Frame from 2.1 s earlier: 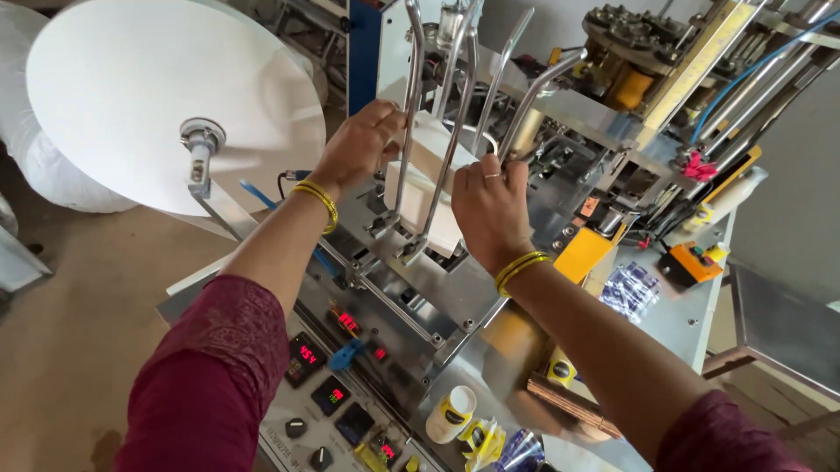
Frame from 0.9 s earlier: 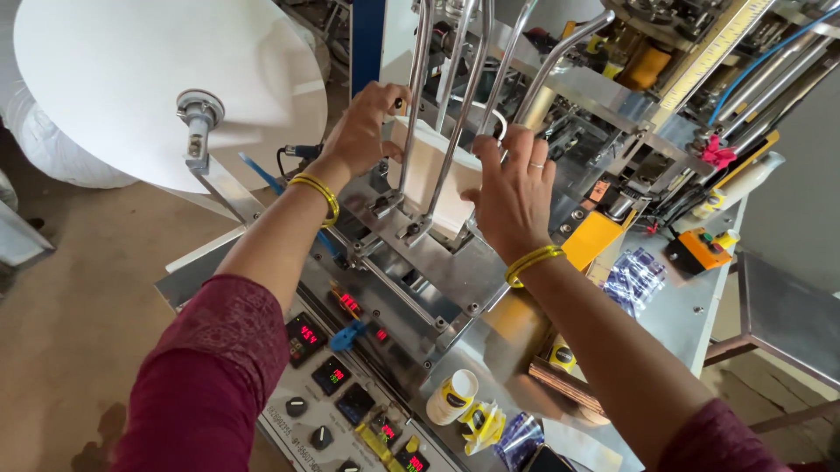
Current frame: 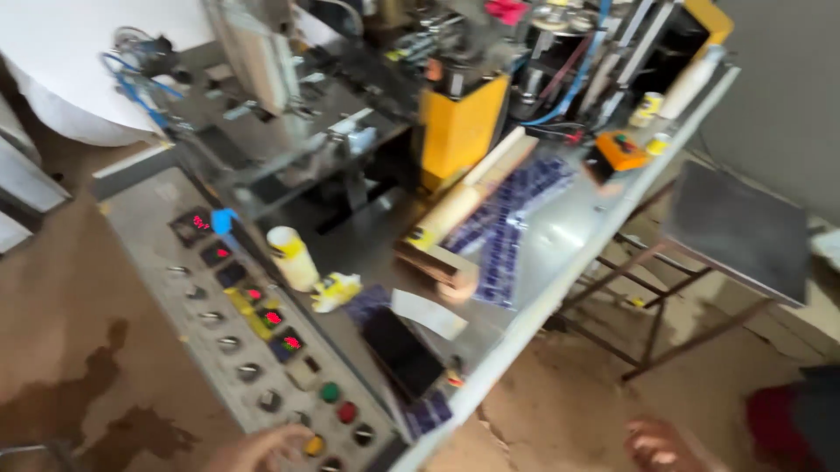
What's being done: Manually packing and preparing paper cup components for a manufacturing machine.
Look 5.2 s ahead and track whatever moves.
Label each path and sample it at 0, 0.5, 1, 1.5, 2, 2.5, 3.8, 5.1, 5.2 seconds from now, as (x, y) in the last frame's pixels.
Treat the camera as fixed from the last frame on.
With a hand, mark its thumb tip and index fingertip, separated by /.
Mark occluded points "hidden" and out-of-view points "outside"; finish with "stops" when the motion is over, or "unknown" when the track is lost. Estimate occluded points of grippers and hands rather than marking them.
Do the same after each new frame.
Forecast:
long stack of yellow paper cups: outside outside outside outside outside outside (474, 201) (514, 172) (514, 172)
short stack of yellow paper cups: hidden hidden hidden hidden hidden hidden (501, 223) (554, 223) (542, 205)
left hand: (270, 450)/(296, 427) (436, 383)/(449, 372) (550, 297)/(542, 261) outside outside outside (495, 216)/(479, 197) (524, 293)/(505, 267) (500, 278)/(485, 251)

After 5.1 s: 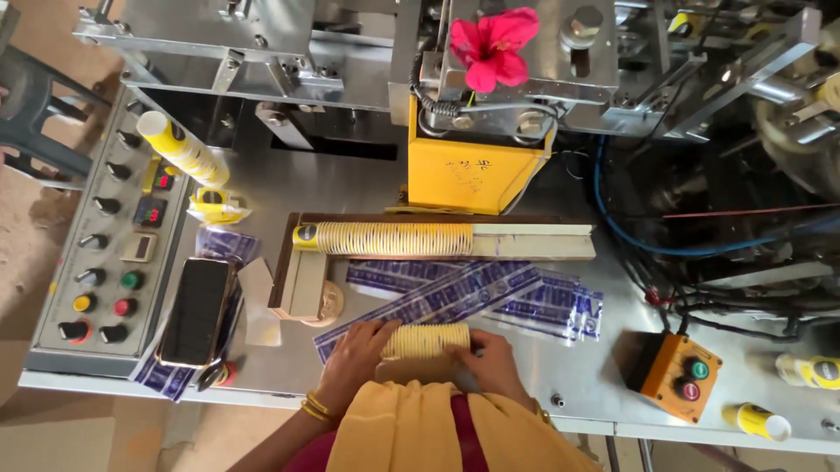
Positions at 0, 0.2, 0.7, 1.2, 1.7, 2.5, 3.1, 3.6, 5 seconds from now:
short stack of yellow paper cups: (423, 342) (423, 307) (410, 285) stops
blue printed plastic sleeve: (430, 304) (430, 304) (418, 333) (439, 320) (442, 337) (436, 363) (133, 315) (478, 435) (510, 366)
blue printed plastic sleeve: hidden hidden hidden hidden hidden (472, 351) (420, 311) hidden (389, 340)
left hand: (387, 358)/(395, 318) (383, 322)/(395, 285) (399, 365)/(395, 349) (407, 319)/(406, 314) (405, 358)/(406, 356) (456, 364)/(431, 279) (193, 263)/(175, 250) (452, 411)/(496, 407) (369, 307)/(370, 303)
right hand: (453, 344)/(455, 340) (458, 316)/(458, 308) (456, 337)/(449, 319) (505, 303)/(508, 299) (510, 320)/(516, 316) (497, 278)/(494, 273) (431, 350)/(425, 327) (424, 334)/(443, 274) (645, 345)/(661, 327)

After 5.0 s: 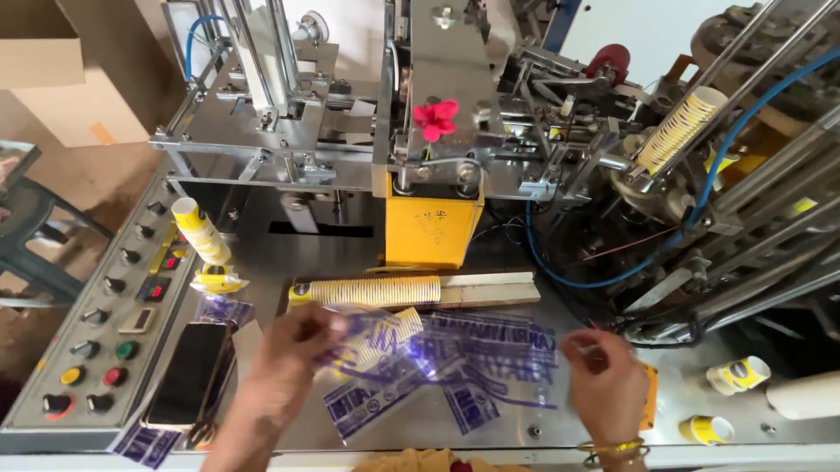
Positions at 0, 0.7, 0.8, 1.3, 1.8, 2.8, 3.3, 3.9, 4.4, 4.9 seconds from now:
long stack of yellow paper cups: (365, 291) (365, 291) (365, 291) (365, 291) (365, 291) (365, 291) (352, 285) (388, 299) (394, 298) (342, 324)
blue printed plastic sleeve: (446, 351) (446, 409) (456, 389) (454, 400) (486, 397) (449, 377) (454, 367) (468, 341) (455, 343) hidden
left hand: (338, 327)/(339, 327) (451, 369)/(436, 384) (452, 383)/(428, 390) (445, 389)/(447, 373) (451, 387)/(445, 382) (437, 339)/(434, 329) (323, 304)/(320, 296) (319, 322)/(329, 284) (325, 307)/(330, 277) (314, 240)/(324, 224)
right hand: (557, 352)/(566, 339) (463, 389)/(461, 349) (477, 371)/(476, 339) (465, 376)/(458, 364) (519, 347)/(509, 345) (455, 348)/(450, 327) (503, 335)/(490, 329) (500, 291)/(492, 302) (466, 287)/(462, 301) unknown

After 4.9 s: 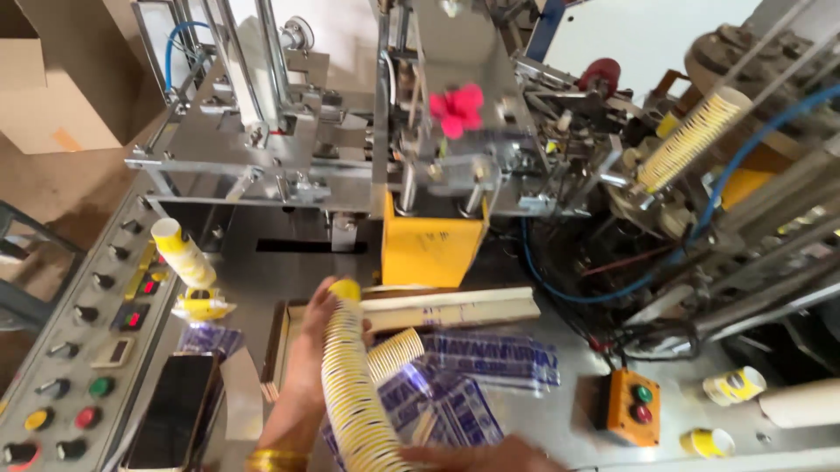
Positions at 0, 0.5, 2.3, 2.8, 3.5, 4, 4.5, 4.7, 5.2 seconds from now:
long stack of yellow paper cups: (352, 387) outside outside outside hidden hidden hidden hidden hidden
blue printed plastic sleeve: hidden hidden (422, 448) outside outside outside outside outside outside
left hand: (322, 300)/(330, 280) (527, 366)/(535, 349) unknown

